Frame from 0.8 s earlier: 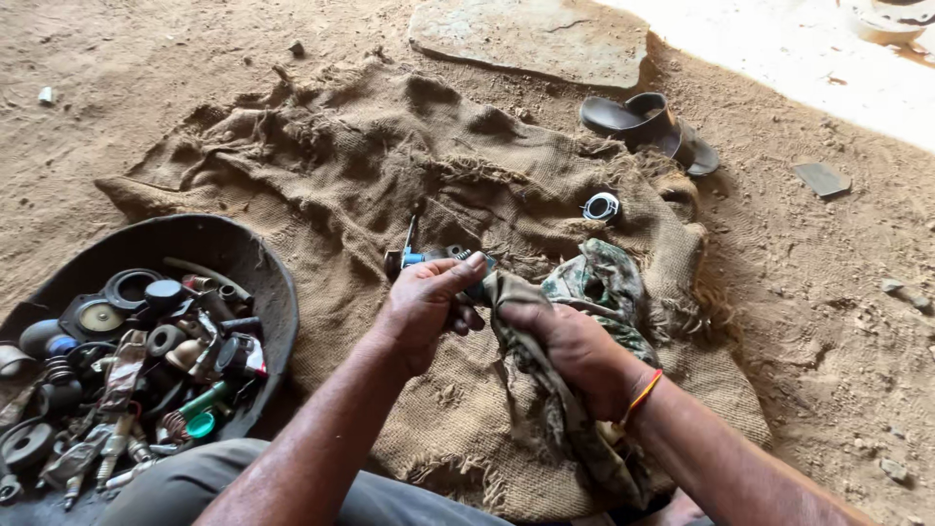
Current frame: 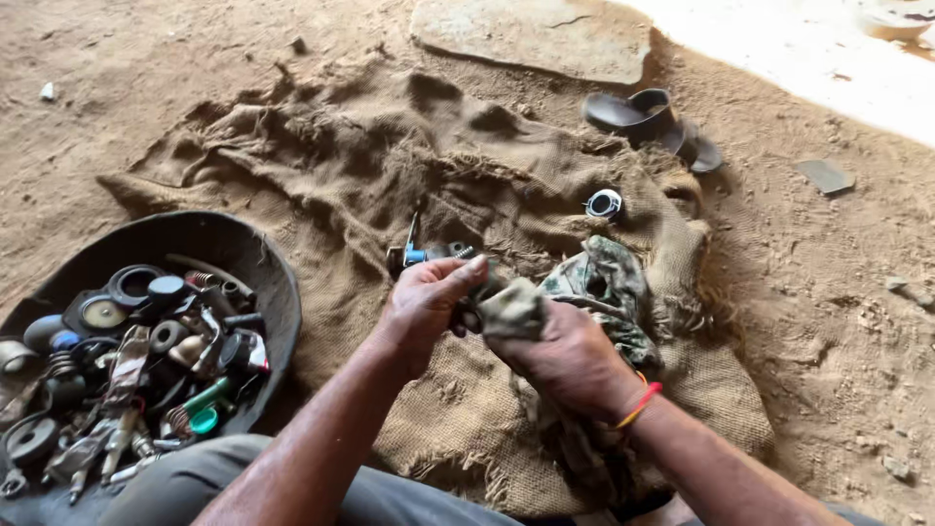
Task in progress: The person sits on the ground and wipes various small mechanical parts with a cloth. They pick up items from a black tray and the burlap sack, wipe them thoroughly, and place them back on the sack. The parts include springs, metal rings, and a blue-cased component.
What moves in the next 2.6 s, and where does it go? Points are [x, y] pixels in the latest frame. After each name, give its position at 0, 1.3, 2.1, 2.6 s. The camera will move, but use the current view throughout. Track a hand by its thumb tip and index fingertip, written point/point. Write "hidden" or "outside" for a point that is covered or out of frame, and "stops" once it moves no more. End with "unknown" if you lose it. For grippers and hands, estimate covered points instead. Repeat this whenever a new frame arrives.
blue-cased component with metal shaft: [476, 297] [554, 344] [520, 305] [500, 295]
left hand: [478, 267]/[489, 284] [566, 374]/[550, 307] [536, 319]/[517, 293] [462, 259]/[489, 259]
right hand: [489, 343]/[497, 313] [509, 355]/[510, 317] [518, 342]/[529, 330] [496, 353]/[508, 348]

